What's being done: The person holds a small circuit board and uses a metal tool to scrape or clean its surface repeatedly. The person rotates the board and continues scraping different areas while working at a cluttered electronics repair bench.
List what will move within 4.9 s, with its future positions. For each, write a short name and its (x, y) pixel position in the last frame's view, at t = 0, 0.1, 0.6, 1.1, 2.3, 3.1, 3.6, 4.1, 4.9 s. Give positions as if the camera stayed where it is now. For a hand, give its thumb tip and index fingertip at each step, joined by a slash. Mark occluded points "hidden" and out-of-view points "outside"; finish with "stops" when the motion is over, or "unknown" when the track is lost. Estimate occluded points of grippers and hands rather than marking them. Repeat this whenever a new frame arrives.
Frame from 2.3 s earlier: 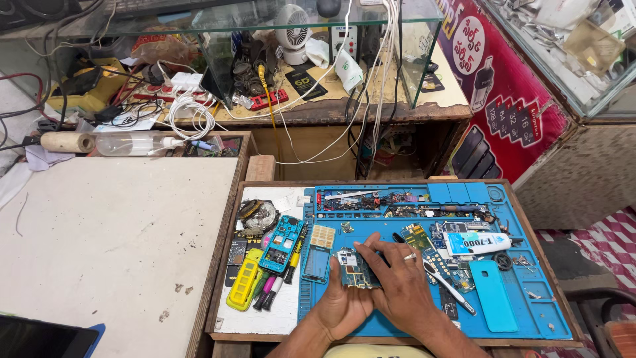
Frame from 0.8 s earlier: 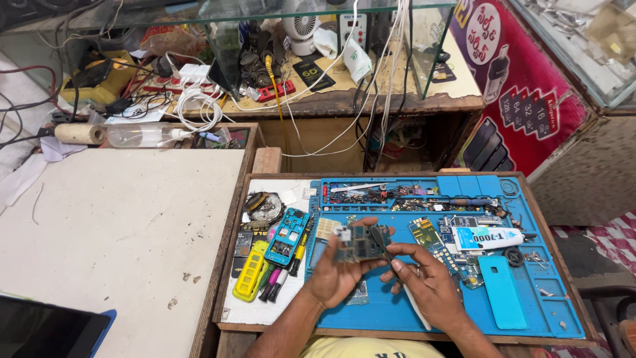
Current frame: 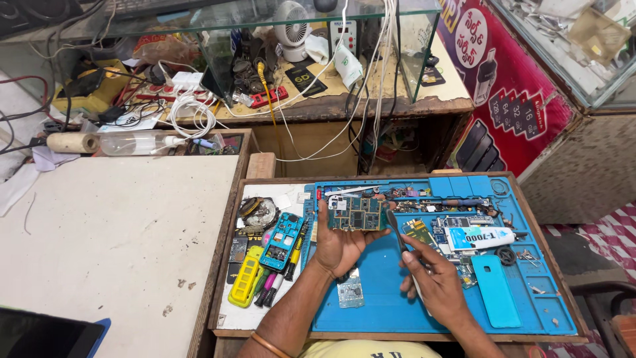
green circuit board with gold-edged chips: (358, 214) (358, 216) (378, 228) (371, 225) (373, 228) (356, 239) (344, 241) (346, 247) (356, 259)
black and white toothbrush: (408, 261) (408, 257) (410, 254) (397, 263) (416, 248) (395, 275) (398, 269) (384, 268) (374, 285)
left hand: (318, 200)/(379, 196) (318, 200)/(374, 194) (345, 230)/(395, 207) (342, 234)/(387, 199) (343, 241)/(390, 200) (310, 236)/(368, 216) (298, 228)/(357, 217) (302, 230)/(364, 224) (315, 233)/(375, 243)
right hand: (407, 259)/(402, 239) (408, 258)/(404, 236) (401, 269)/(399, 240) (394, 273)/(389, 246) (407, 257)/(407, 228) (391, 290)/(385, 255) (394, 286)/(387, 252) (388, 289)/(377, 257) (380, 300)/(364, 274)

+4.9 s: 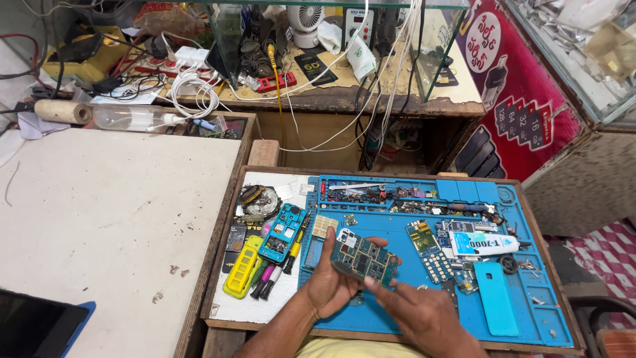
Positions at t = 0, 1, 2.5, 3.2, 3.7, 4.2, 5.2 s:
green circuit board with gold-edged chips: (364, 259) (342, 245) (350, 246) (350, 250) (347, 247) (354, 254) (343, 243)
black and white toothbrush: (383, 287) (387, 274) (398, 264) (384, 278) (391, 270) (380, 278) (378, 280)
left hand: (324, 229)/(384, 243) (330, 274)/(350, 208) (342, 278)/(359, 214) (322, 276)/(366, 219) (315, 271)/(363, 218) (320, 277)/(371, 225) (316, 277)/(354, 214)
right hand: (386, 302)/(373, 275) (386, 289)/(382, 261) (395, 279)/(392, 248) (382, 297)/(377, 265) (390, 289)/(388, 259) (380, 300)/(376, 267) (379, 298)/(375, 269)

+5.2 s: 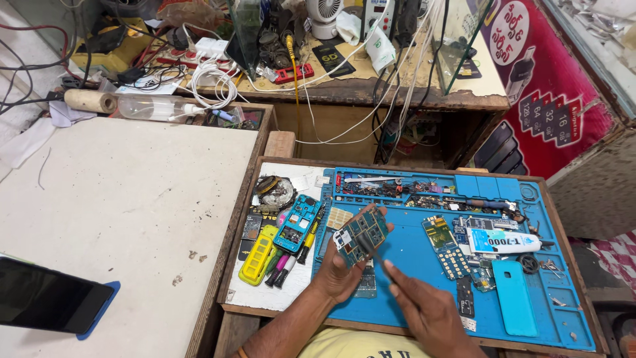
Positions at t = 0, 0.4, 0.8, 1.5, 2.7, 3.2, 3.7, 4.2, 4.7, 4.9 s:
green circuit board with gold-edged chips: (360, 236) (355, 232) (362, 244) (364, 239) (380, 239) (377, 234) (375, 231) (382, 240) (381, 236) (384, 235)
black and white toothbrush: (394, 274) (403, 267) (410, 258) (417, 257) (405, 267) (391, 284) (419, 257) (409, 260) (406, 262) (404, 264)
left hand: (333, 267)/(371, 207) (327, 254)/(366, 205) (329, 254)/(383, 221) (332, 253)/(377, 218) (356, 254)/(383, 217) (346, 245)/(372, 217) (345, 217)/(362, 233) (357, 228)/(369, 244) (353, 221)/(368, 237) (357, 221)/(369, 238)
right hand: (394, 292)/(391, 263) (400, 285)/(399, 254) (407, 276)/(406, 244) (413, 274)/(414, 243) (405, 288)/(402, 256) (390, 305)/(383, 272) (420, 278)/(415, 246) (411, 280)/(406, 249) (410, 283)/(403, 252) (406, 286)/(398, 255)

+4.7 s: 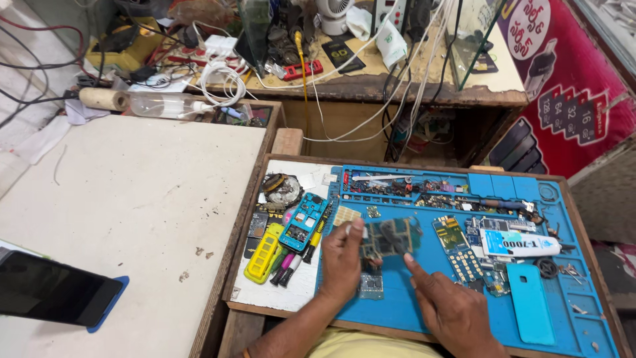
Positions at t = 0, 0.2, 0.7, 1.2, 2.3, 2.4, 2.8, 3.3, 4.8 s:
green circuit board with gold-edged chips: (387, 238) (389, 237) (381, 227) (416, 257) (420, 254) (420, 253) (416, 249) (407, 249) (358, 228)
black and white toothbrush: (412, 266) (411, 267) (398, 277) (451, 240) (470, 234) (460, 237) (456, 239) (441, 267) (394, 278)
left hand: (357, 222)/(373, 239) (361, 222)/(374, 240) (354, 211)/(364, 232) (398, 251)/(402, 248) (394, 250)/(393, 212) (393, 249)/(391, 212) (394, 248)/(387, 207) (384, 237)/(408, 227) (332, 209)/(369, 210)
right hand: (416, 287)/(409, 254) (411, 290)/(404, 258) (403, 298)/(396, 267) (439, 275)/(435, 269) (466, 264)/(454, 244) (469, 263)/(451, 248) (444, 269)/(441, 257) (423, 288)/(423, 268) (399, 302)/(391, 273)

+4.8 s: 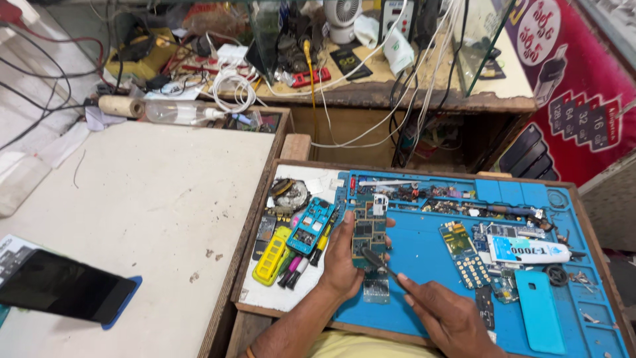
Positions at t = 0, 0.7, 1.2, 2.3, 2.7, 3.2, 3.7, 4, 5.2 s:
green circuit board with gold-edged chips: (370, 231) (384, 241) (399, 255) (376, 236) (402, 260) (389, 252) (394, 254) (389, 250) (414, 296)
black and white toothbrush: (405, 282) (410, 279) (426, 269) (414, 277) (435, 263) (457, 251) (445, 250) (443, 250) (462, 254)
left hand: (345, 212)/(380, 214) (360, 226)/(395, 225) (379, 239)/(408, 238) (352, 218)/(384, 215) (383, 237)/(411, 247) (367, 226)/(399, 230) (373, 228)/(405, 234) (368, 227)/(395, 229) (412, 275)/(426, 286)
right hand: (411, 306)/(402, 277) (412, 301)/(408, 271) (423, 290)/(423, 260) (415, 298)/(412, 267) (434, 284)/(435, 255) (455, 273)/(459, 246) (445, 277)/(436, 261) (447, 278)/(439, 257) (450, 289)/(450, 280)

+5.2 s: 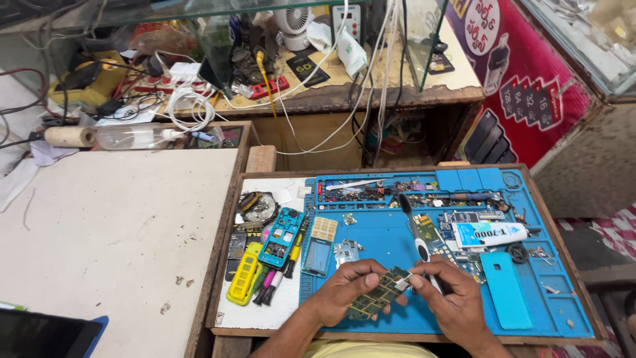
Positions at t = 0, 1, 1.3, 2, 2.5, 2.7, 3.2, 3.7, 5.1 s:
green circuit board with gold-edged chips: (381, 293) (339, 245) (338, 244) (349, 235) (340, 233) (339, 234) (337, 231) (331, 234) (337, 236)
black and white toothbrush: (421, 246) (405, 249) (401, 254) (394, 260) (393, 266) (390, 266) (386, 271) (373, 280) (401, 258)
left hand: (375, 274)/(391, 282) (315, 226)/(344, 219) (314, 227)/(344, 219) (346, 246)/(346, 215) (339, 244)/(328, 212) (338, 244)/(326, 212) (332, 243)/(327, 208) (306, 233)/(338, 217) (346, 256)/(331, 221)
right hand: (414, 281)/(414, 272) (418, 270)/(415, 240) (412, 274)/(409, 247) (407, 278)/(402, 254) (398, 279)/(391, 254) (396, 282)/(389, 255) (394, 289)/(388, 262) (385, 301)/(375, 274) (408, 276)/(403, 250)

